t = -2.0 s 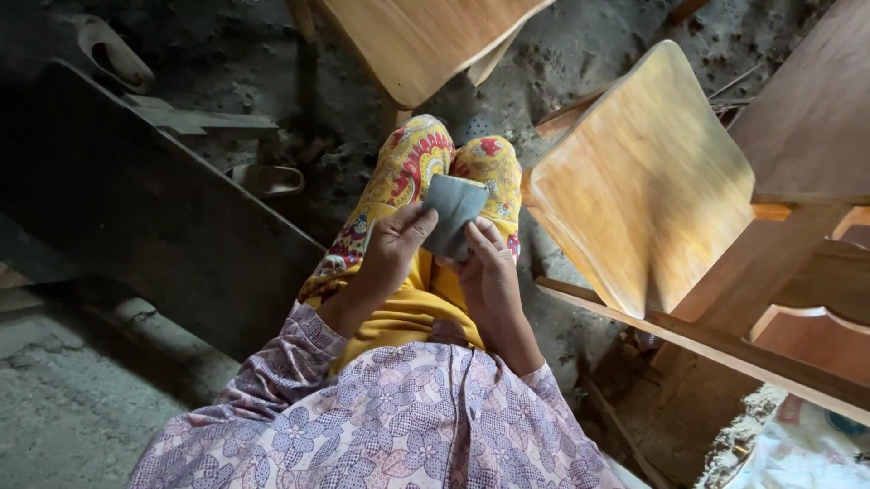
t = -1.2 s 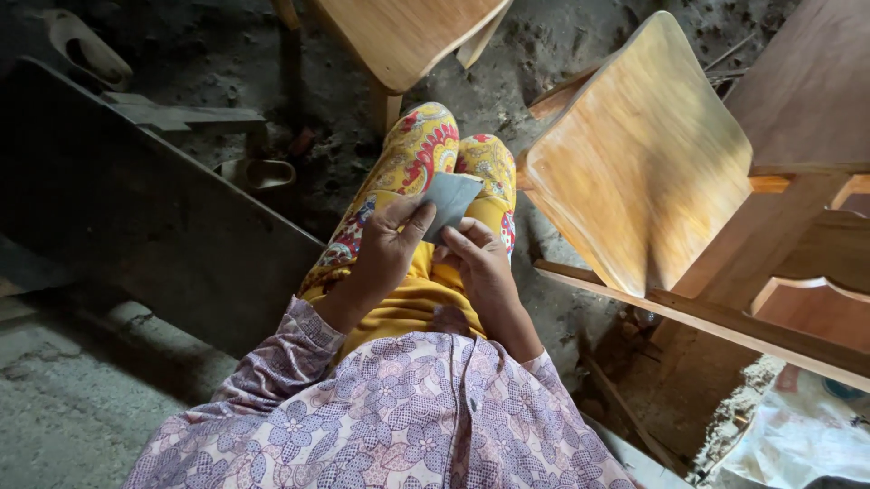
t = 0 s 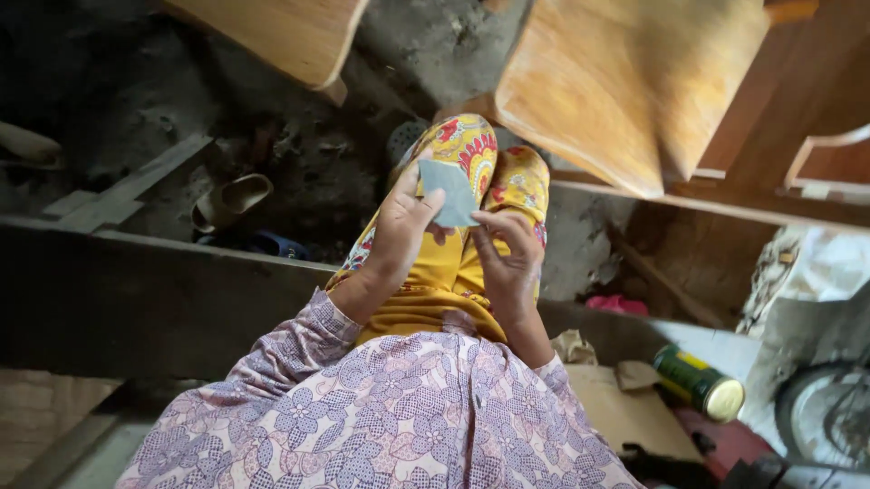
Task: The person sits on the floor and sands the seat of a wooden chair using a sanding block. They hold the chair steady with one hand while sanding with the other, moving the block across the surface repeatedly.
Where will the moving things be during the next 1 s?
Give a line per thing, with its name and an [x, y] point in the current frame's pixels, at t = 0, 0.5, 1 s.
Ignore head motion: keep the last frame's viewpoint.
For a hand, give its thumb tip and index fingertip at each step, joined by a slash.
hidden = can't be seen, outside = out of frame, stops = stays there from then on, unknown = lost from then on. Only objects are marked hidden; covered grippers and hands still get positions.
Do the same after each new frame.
gray sandpaper sanding block: [449, 193] [513, 194] [520, 223]
left hand: [440, 192]/[431, 153] [483, 213]/[479, 186] [501, 217]/[508, 218]
right hand: [473, 223]/[475, 212] [532, 233]/[525, 239] [546, 264]/[533, 246]

